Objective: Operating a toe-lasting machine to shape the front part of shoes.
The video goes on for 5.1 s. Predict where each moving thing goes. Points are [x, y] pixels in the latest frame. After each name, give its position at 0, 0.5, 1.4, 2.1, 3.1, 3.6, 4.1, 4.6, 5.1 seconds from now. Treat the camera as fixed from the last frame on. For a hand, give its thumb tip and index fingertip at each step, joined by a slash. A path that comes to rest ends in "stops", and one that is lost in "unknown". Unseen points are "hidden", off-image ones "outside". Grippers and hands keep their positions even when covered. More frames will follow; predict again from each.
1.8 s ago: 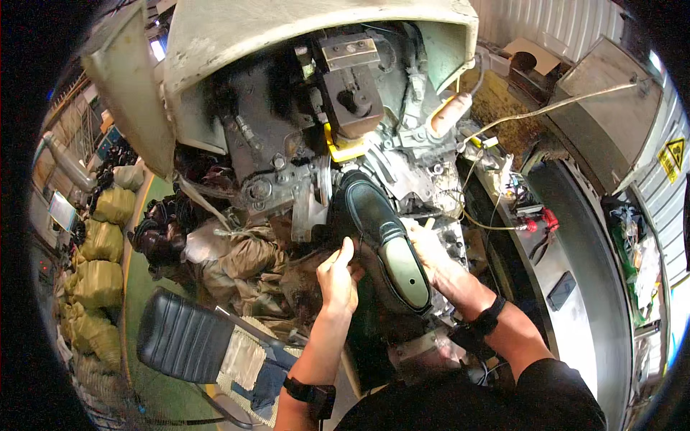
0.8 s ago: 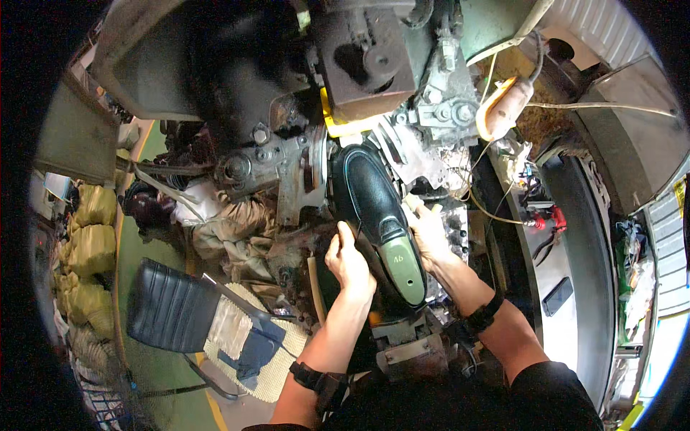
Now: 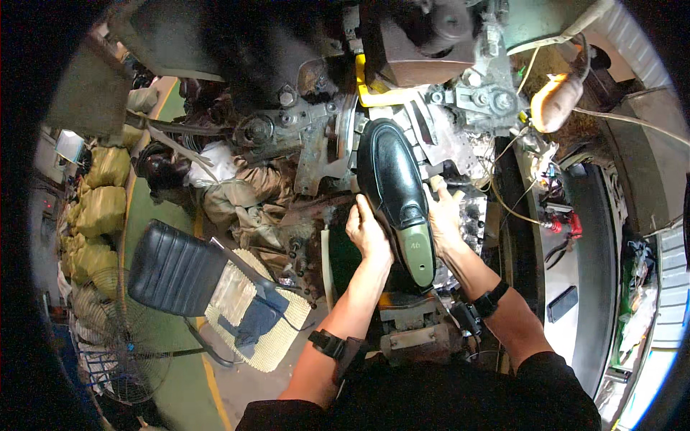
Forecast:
left hand: [357, 194]/[373, 204] [361, 195]/[378, 209] [360, 195]/[373, 197] [359, 195]/[374, 203] [364, 211]/[384, 209] [369, 210]/[398, 203] [370, 208]/[394, 203] [365, 216]/[384, 210] [367, 192]/[386, 188]
right hand: [423, 185]/[429, 173] [432, 189]/[420, 179] [425, 190]/[425, 181] [426, 190]/[431, 177] [436, 205]/[410, 210] [440, 207]/[400, 221] [431, 210]/[406, 212] [435, 216]/[411, 221] [431, 191]/[410, 189]

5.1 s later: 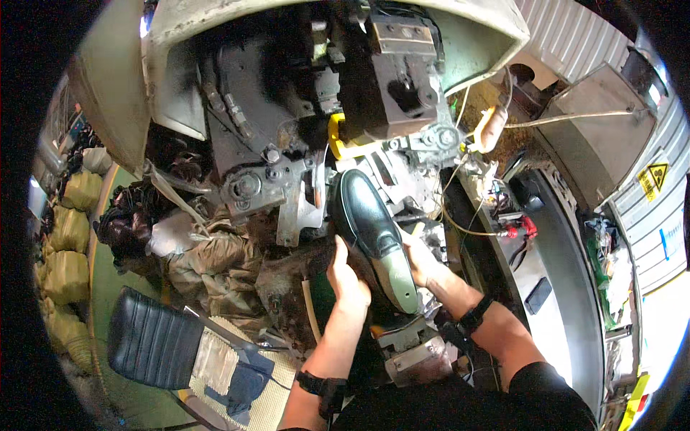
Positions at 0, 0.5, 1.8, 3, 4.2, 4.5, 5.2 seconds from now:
black leather loafer on green last: [376, 239] [370, 239] [366, 243] [363, 248] hidden hidden hidden
left hand: [339, 237]/[354, 231] [335, 242]/[349, 238] [331, 241]/[342, 234] [363, 283]/[353, 275] [542, 381]/[528, 383] [545, 387]/[532, 386] [547, 386]/[536, 381]
right hand: [395, 225]/[376, 228] [390, 238]/[384, 226] [392, 226]/[382, 227] outside outside outside outside

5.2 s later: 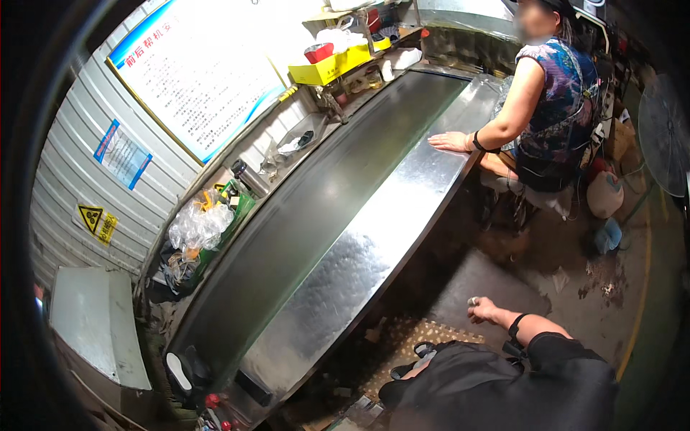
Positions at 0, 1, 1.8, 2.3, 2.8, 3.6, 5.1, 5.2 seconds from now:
black leather loafer on green last: hidden hidden [280, 429] [280, 411] [319, 275] [406, 169] stops
left hand: [326, 356]/[331, 353] [286, 392]/[288, 389] outside outside/[300, 421] [298, 400]/[310, 399] [303, 397]/[302, 395] [291, 368]/[281, 360] [290, 369]/[281, 360]
right hand: [469, 313]/[467, 306] [442, 322]/[441, 316] [251, 354]/[255, 369] [259, 382]/[248, 351] [323, 252]/[321, 213] [321, 354]/[313, 340] [354, 273]/[360, 251] [354, 273]/[360, 252]

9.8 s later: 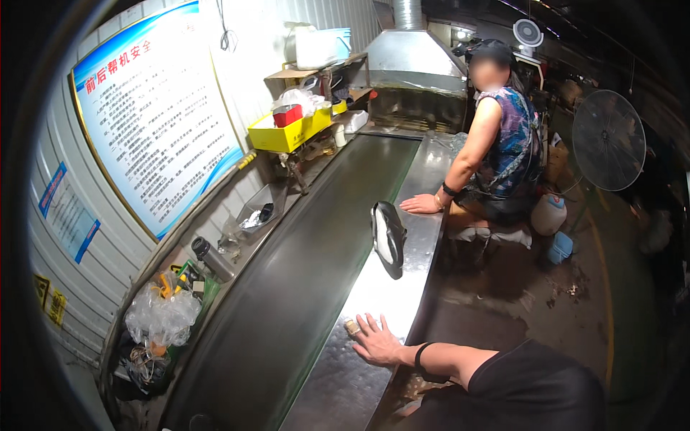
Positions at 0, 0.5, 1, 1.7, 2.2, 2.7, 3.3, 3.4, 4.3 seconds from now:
loose black leather shoe upper: [202, 423] [202, 423] [202, 423] [202, 423] [202, 423] [202, 423] [202, 423] [202, 423] outside
right hand: [355, 347]/[356, 328] [355, 348]/[356, 329] [358, 347]/[359, 330] [356, 347]/[358, 329] [349, 348]/[350, 329] [364, 346]/[362, 324] [364, 339]/[363, 319] [365, 339]/[363, 319] [300, 406]/[314, 380]

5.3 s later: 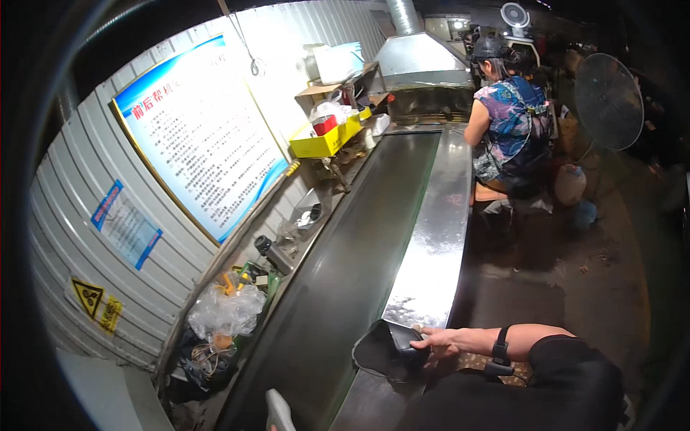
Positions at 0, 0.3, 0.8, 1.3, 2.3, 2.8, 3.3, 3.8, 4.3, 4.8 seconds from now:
loose black leather shoe upper: [388, 351] [399, 340] [395, 327] [385, 366] [374, 392] [393, 397] [394, 393] [392, 386] outside hidden
green shoe last with white insole: [279, 412] [337, 404] [376, 385] [377, 388] [380, 393] [411, 394] [416, 390] [434, 414] outside hidden
left hand: outside/[273, 428] [355, 414]/[341, 404] [435, 392]/[429, 380] [389, 361]/[373, 369] [340, 384]/[342, 386] [344, 402]/[346, 406] [361, 396]/[354, 403] [364, 392]/[359, 400] outside unknown
right hand: [411, 346]/[416, 334] [419, 342]/[424, 330] [442, 313]/[426, 322] [440, 337]/[434, 345] [432, 400]/[421, 392] [441, 402]/[417, 383] [444, 396]/[420, 380] [451, 397]/[421, 379] outside/[398, 423] unknown

